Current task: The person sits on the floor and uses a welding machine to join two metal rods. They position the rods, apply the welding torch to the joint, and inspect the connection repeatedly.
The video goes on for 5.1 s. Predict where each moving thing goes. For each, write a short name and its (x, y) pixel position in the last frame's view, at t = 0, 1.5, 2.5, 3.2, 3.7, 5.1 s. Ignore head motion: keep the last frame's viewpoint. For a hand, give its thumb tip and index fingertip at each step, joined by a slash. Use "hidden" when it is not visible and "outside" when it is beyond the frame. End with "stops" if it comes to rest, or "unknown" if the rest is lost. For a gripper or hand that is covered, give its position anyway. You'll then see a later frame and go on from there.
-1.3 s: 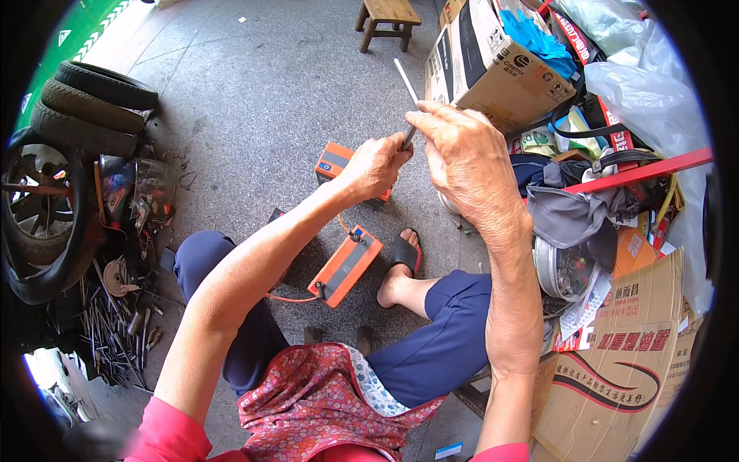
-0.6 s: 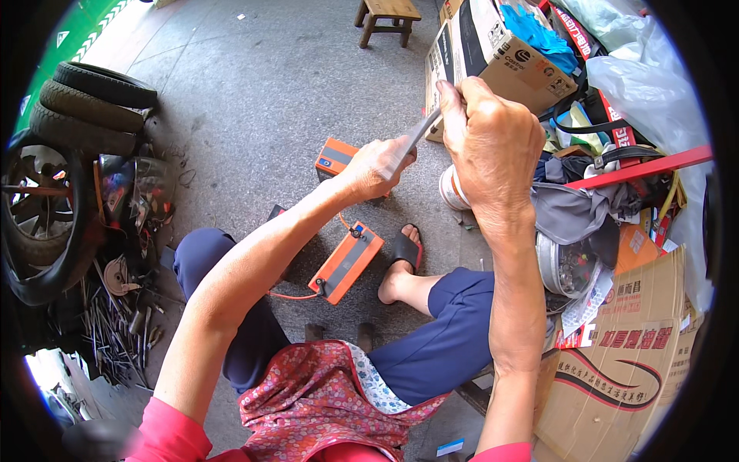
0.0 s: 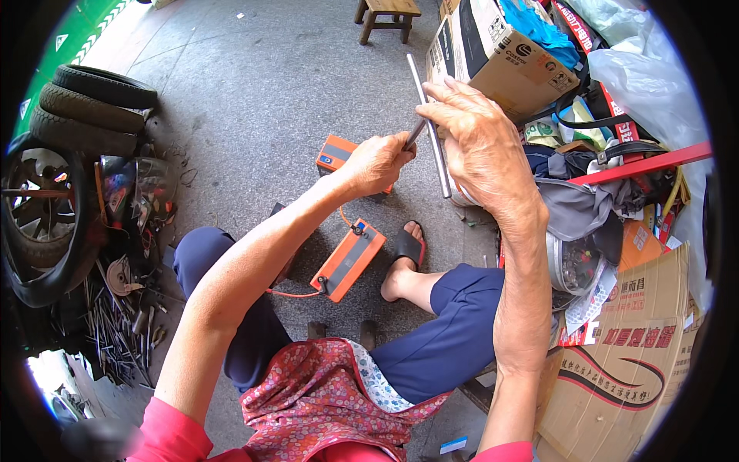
metal T-handle socket wrench: (411, 139) (409, 145) (408, 136) (390, 198) (383, 203) (380, 206)
left hand: (411, 156)/(409, 153) (407, 160)/(405, 157) (404, 157)/(403, 150) (384, 217)/(382, 207) (379, 220)/(379, 208) (379, 224)/(375, 214)
right hand: (440, 129)/(427, 106) (404, 110)/(438, 126) (402, 105)/(408, 128) (394, 175)/(410, 184) (383, 182)/(401, 190) (389, 214)/(391, 212)

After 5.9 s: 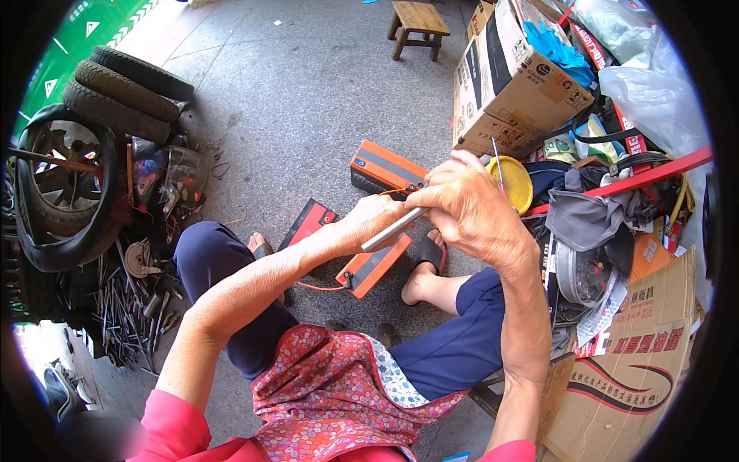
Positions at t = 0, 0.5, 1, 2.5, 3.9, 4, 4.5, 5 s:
metal T-handle socket wrench: (412, 214) (409, 211) (405, 213) (385, 303) (373, 292) (372, 291) (372, 289) (377, 289)
left hand: (406, 226)/(409, 217) (410, 223)/(413, 214) (408, 226)/(413, 213) (394, 314)/(380, 281) (388, 301)/(373, 272) (385, 300)/(372, 272) (381, 300)/(374, 280) (388, 305)/(381, 287)
right hand: (427, 205)/(417, 205) (435, 211)/(433, 194) (432, 210)/(432, 199) (411, 320)/(413, 317) (371, 302)/(378, 298) (367, 309)/(375, 299) (380, 339)/(402, 341) (542, 234)/(554, 223)

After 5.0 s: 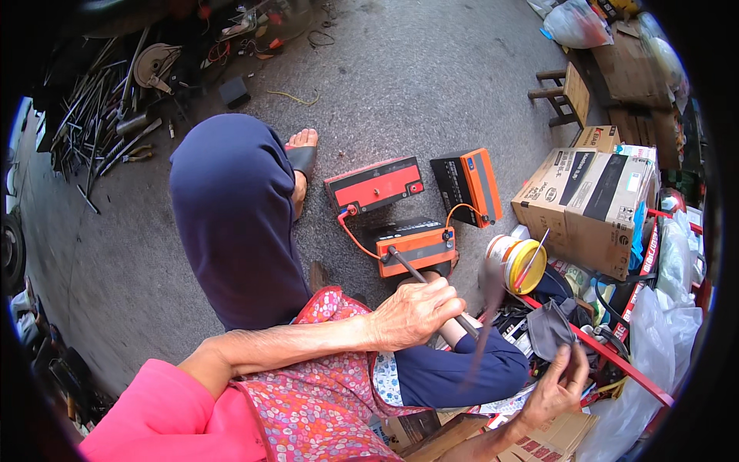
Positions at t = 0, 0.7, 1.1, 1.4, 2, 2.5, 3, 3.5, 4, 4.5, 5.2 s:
metal T-handle socket wrench: (446, 305) (442, 309) (449, 303) (442, 305) (423, 292) (435, 310) (427, 306) (410, 295) (401, 280) (404, 274) (408, 280)
left hand: (442, 322)/(455, 309) (447, 332)/(468, 315) (447, 330)/(471, 310) (450, 320)/(454, 310) (470, 327)/(448, 320) (484, 358)/(454, 344) (473, 345)/(442, 332) (454, 323)/(423, 310) (451, 315)/(424, 306) (438, 296)/(424, 288) (414, 279)/(409, 265)
right hand: (567, 352)/(574, 350) (406, 312)/(413, 308) (399, 311)/(411, 303) (391, 270)/(413, 262) (387, 256)/(401, 244) (388, 255)/(397, 252) (392, 260)/(401, 256) (429, 268)/(428, 265) (473, 346)/(488, 322) (437, 326)/(448, 314) (437, 327)/(445, 317)

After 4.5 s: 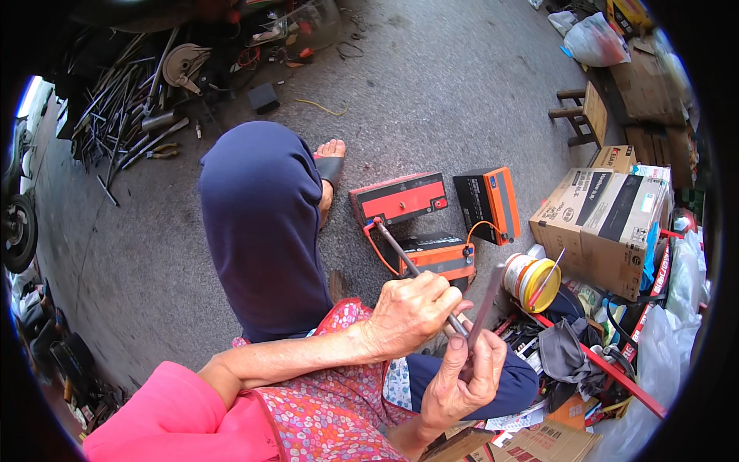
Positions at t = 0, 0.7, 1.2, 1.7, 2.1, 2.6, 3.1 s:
metal T-handle socket wrench: (427, 286) (430, 292) (424, 257) (422, 261) (414, 255) (400, 256) (383, 236)
left hand: (459, 309)/(446, 300) (435, 291)/(431, 278) (432, 268)/(428, 242) (450, 274)/(445, 257) (451, 276)/(448, 262) (407, 269)/(438, 259) (417, 241)/(404, 238)
right hand: (457, 337)/(468, 327) (457, 339)/(464, 329) (462, 285)/(444, 254) (467, 295)/(482, 240) (445, 330)/(453, 303) (463, 307)/(473, 303) (384, 250)/(387, 252)

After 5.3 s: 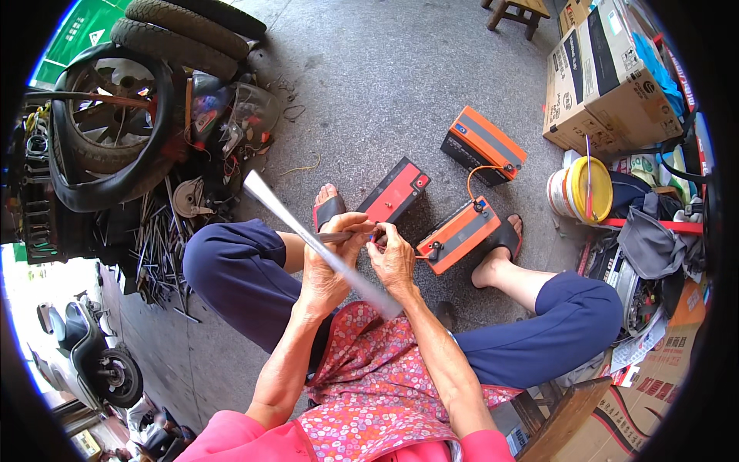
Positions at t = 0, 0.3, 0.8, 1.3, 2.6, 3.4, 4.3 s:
metal T-handle socket wrench: (333, 237) (326, 241) (355, 239) (347, 241) (289, 234) (269, 238) (252, 237)
left hand: (362, 233)/(365, 220) (357, 235)/(354, 228) (367, 244)/(374, 227) (380, 230)/(370, 220) (302, 228)/(306, 223) (251, 231)/(265, 226) (245, 227)/(262, 225)
right hand: (369, 244)/(379, 226) (369, 246)/(380, 226) (370, 245)/(379, 226) (369, 244)/(379, 227) (377, 243)/(383, 233) (386, 227)/(392, 217) (448, 228)/(442, 222)

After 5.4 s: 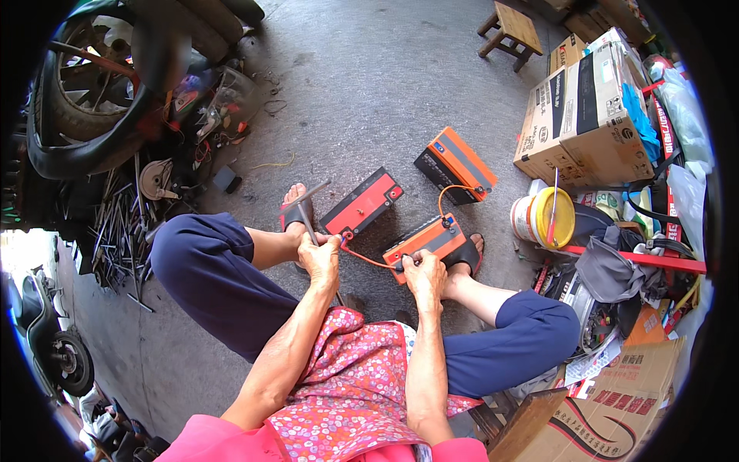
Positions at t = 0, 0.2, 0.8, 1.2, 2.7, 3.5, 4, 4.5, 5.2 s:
metal T-handle socket wrench: (315, 240) (318, 241) (322, 242) (325, 240) (320, 243) (330, 184) (393, 154) (409, 150) (405, 156)
orange battery cable with red and black caps: (367, 260) (367, 260) (368, 261) (364, 265) (362, 259) (354, 229) (427, 173) (429, 162) (420, 163)
left hand: (336, 235)/(328, 237) (338, 235)/(329, 238) (345, 238)/(333, 239) (338, 239)/(329, 243) (338, 242)/(328, 245) (360, 181)/(360, 173) (434, 136)/(429, 129) (443, 138)/(438, 132) (437, 140)/(433, 134)
right hand: (406, 257)/(414, 260) (406, 257)/(412, 260) (403, 259)/(414, 256) (397, 261)/(407, 259) (425, 248)/(432, 249) (446, 240)/(444, 233) (484, 145)/(477, 135) (465, 144)/(459, 138) (456, 143)/(455, 142)

